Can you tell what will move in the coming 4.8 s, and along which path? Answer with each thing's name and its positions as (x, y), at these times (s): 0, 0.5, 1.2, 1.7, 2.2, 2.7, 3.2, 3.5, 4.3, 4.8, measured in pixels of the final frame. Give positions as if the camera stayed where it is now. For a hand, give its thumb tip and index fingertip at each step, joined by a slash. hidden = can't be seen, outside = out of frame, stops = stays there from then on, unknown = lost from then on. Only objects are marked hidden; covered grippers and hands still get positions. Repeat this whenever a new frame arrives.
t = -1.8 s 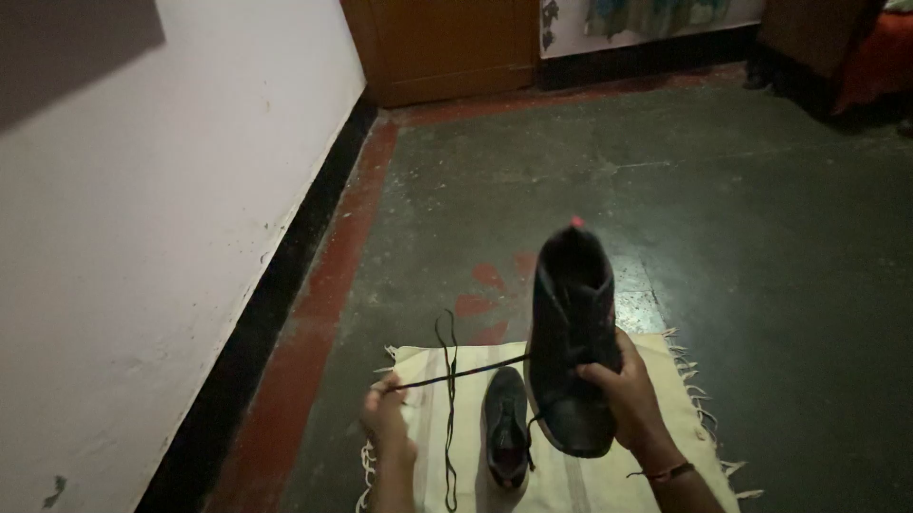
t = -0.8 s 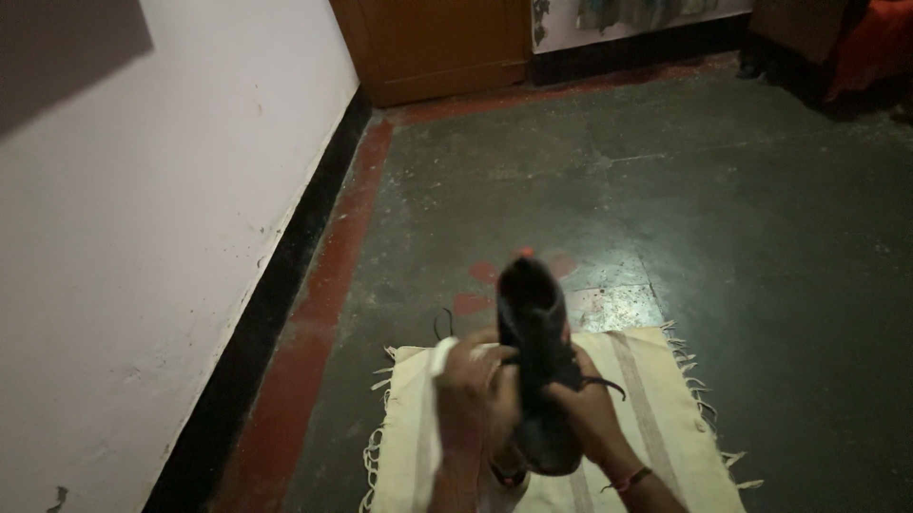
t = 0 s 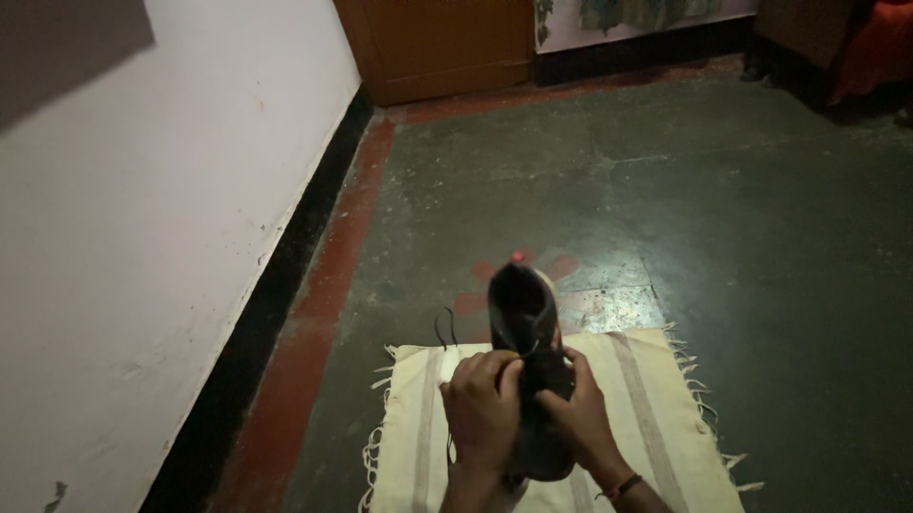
black sneaker with red heel tab: (532, 365) (534, 355) (533, 354) (518, 353) (507, 356) (512, 363) (511, 363) (509, 362) stops
black shoelace: (525, 356) hidden hidden hidden hidden (530, 374) (530, 376) (532, 378) (529, 378) hidden
left hand: (515, 365)/(513, 362) (532, 379)/(524, 361) (519, 372)/(517, 357) (527, 379)/(521, 383) (526, 377)/(526, 380) (518, 376)/(518, 371) (517, 372)/(515, 363) (520, 380)/(518, 372) (518, 377)/(516, 368) (522, 384)/(517, 373)
right hand: (540, 394)/(560, 349) (540, 387)/(564, 347) (541, 390)/(564, 348) (525, 395)/(548, 355) (531, 391)/(545, 368) (544, 386)/(546, 374) (543, 384)/(537, 375) stops

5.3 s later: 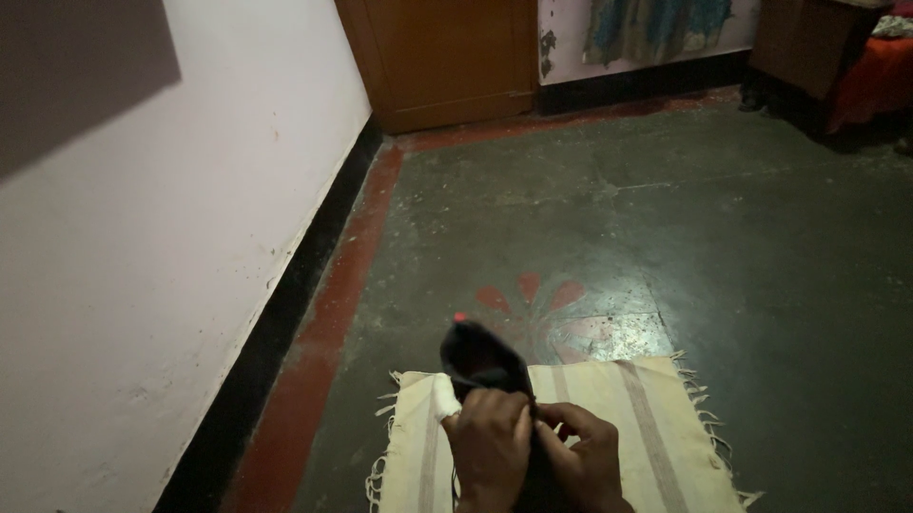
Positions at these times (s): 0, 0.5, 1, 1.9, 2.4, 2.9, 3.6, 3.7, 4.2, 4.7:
black sneaker with red heel tab: (504, 382) (502, 387) (516, 411) (525, 420) (535, 425) (534, 415) (536, 418) stops
black shoelace: hidden hidden (520, 408) (542, 418) (579, 385) (537, 410) (584, 381) (582, 383) (544, 400) (582, 360)
left hand: (526, 413)/(523, 401) (523, 397)/(502, 389) (508, 397)/(506, 401) (503, 396)/(503, 399) (506, 394)/(506, 395) (517, 396)/(517, 399) (509, 392)/(510, 394) stops
right hand: (538, 424)/(539, 409) (532, 434)/(531, 421) (528, 424)/(527, 406) (537, 430)/(541, 413) (654, 358)/(637, 369) (534, 445)/(538, 391) (646, 351)/(625, 360) (598, 375)/(600, 359) (549, 414)/(547, 402) (618, 359)/(615, 350)

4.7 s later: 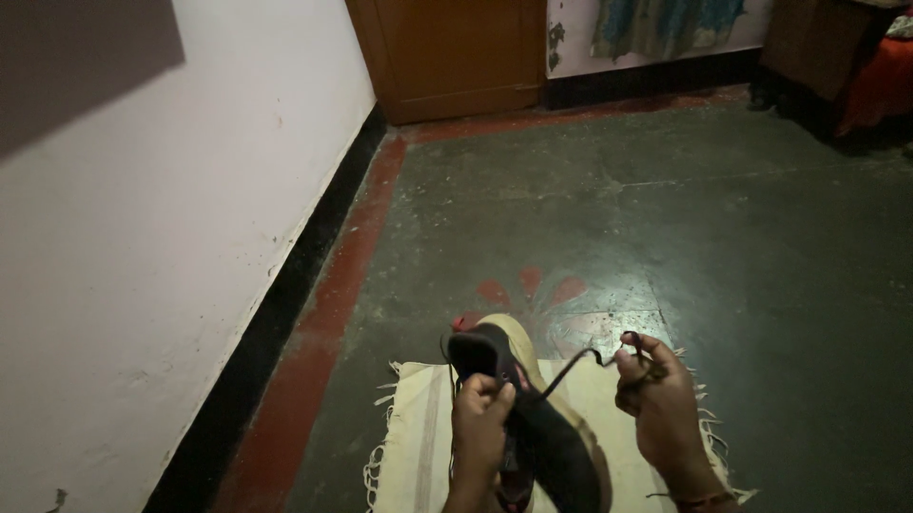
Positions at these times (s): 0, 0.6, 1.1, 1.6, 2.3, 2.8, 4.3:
black sneaker with red heel tab: (536, 416) (533, 421) (539, 410) (555, 398) (551, 377) (548, 370) (536, 365)
black shoelace: (585, 353) (543, 404) hidden hidden hidden hidden (596, 422)
left hand: (510, 387)/(509, 389) (512, 389)/(510, 393) (511, 368)/(507, 366) (544, 366)/(515, 342) (531, 350)/(536, 350) (523, 336)/(545, 343) (514, 346)/(530, 350)
right hand: (622, 353)/(619, 345) (551, 405)/(558, 357) (543, 397)/(540, 359) (573, 399)/(558, 341) (570, 363)/(555, 320) (560, 353)/(567, 301) unknown

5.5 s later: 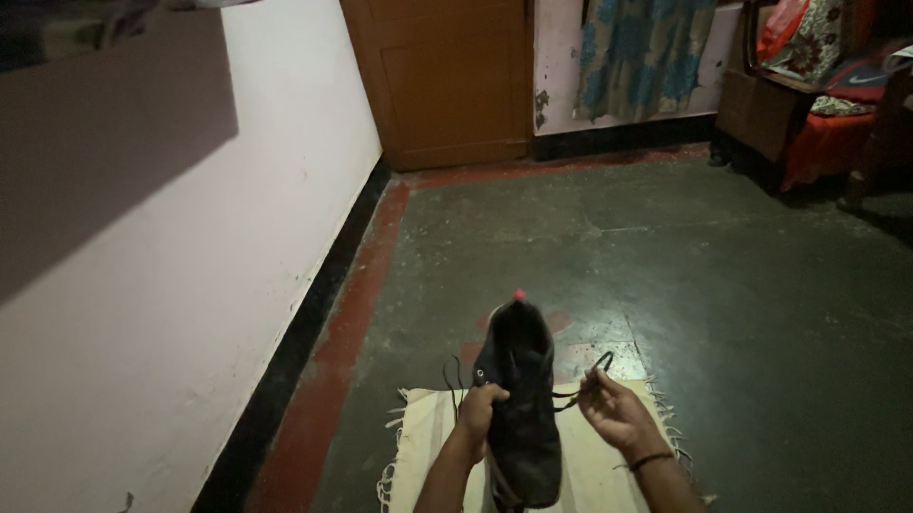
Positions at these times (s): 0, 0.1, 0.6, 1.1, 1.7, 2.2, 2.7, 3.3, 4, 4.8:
black sneaker with red heel tab: (522, 402) (521, 403) (503, 404) (495, 401) (510, 395) (515, 394) (504, 398) (525, 408) (558, 411) (561, 409)
black shoelace: (576, 395) (577, 396) (590, 383) (583, 442) (551, 420) (571, 411) (619, 417) (522, 399) (540, 409) (537, 403)
left hand: (503, 392)/(515, 393) (502, 391)/(512, 393) (487, 391)/(499, 391) (481, 389)/(497, 389) (493, 384)/(506, 382) (497, 382)/(507, 382) (488, 386)/(501, 385) (500, 385)/(521, 385) (527, 390)/(533, 369) (527, 390)/(533, 396)
right hand: (602, 374)/(593, 377) (600, 376)/(594, 380) (642, 369)/(634, 376) (642, 414)/(644, 414) (553, 422)/(548, 429) (609, 416)/(594, 416) (744, 378)/(737, 378) (535, 401)/(525, 379) (539, 412)/(538, 404) (544, 409)/(536, 398)

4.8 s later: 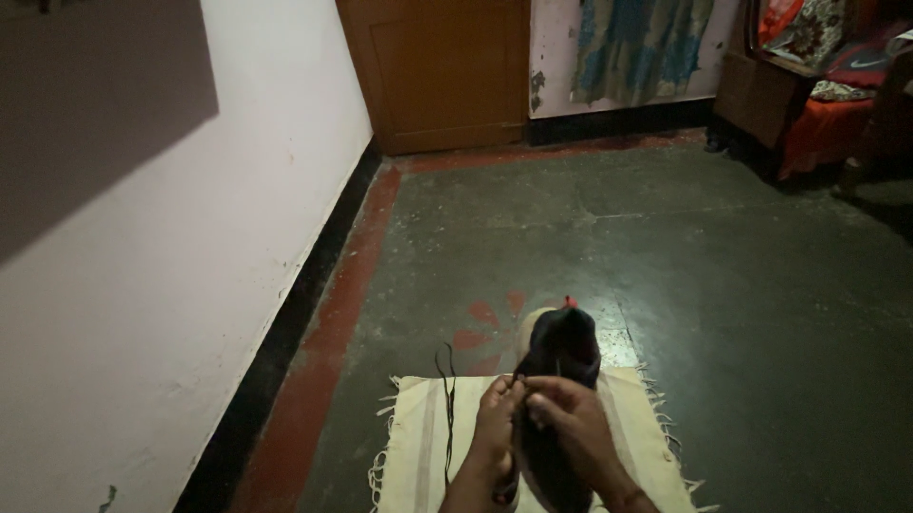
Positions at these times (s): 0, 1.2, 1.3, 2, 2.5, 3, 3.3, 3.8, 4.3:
black sneaker with red heel tab: (555, 399) (564, 394) (562, 392) (547, 369) (551, 369) (557, 367) (551, 366) (547, 363) (540, 347)
black shoelace: (531, 393) (550, 399) (547, 395) (532, 377) (529, 376) (526, 379) (523, 377) (525, 371) (521, 346)
left hand: (521, 379)/(527, 385) (528, 373)/(537, 375) (526, 370)/(534, 372) (512, 359)/(519, 357) (516, 369)/(522, 358) (527, 376)/(521, 358) (522, 381)/(520, 354) (526, 371)/(528, 360) (524, 350)/(521, 332)
right hand: (538, 400)/(530, 388) (556, 403)/(553, 388) (554, 400)/(553, 386) (538, 379)/(547, 344) (540, 375)/(551, 339) (545, 372)/(559, 332) (544, 370)/(558, 329) (545, 371)/(556, 343) (534, 344)/(550, 328)

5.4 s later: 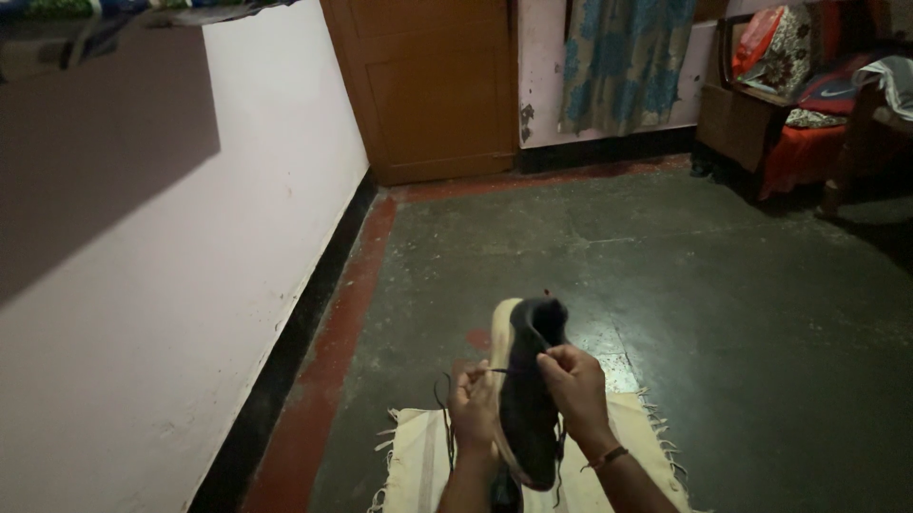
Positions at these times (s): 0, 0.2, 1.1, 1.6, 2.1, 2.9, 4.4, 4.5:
black shoelace: (498, 370) (499, 373) (516, 380) (485, 358) (511, 373) (502, 386) (513, 404) (512, 405)
left hand: (488, 373)/(490, 369) (481, 372)/(484, 367) (516, 384)/(503, 376) (454, 359)/(453, 359) (509, 370)/(502, 369) (495, 375)/(479, 372) (489, 378)/(516, 376) (489, 378)/(514, 376)
right hand: (541, 357)/(540, 358) (541, 363)/(538, 364) (542, 365)/(540, 367) (551, 353)/(550, 355) (545, 355)/(543, 359) (539, 367)/(538, 368) (578, 373)/(569, 375) (576, 379)/(565, 386)

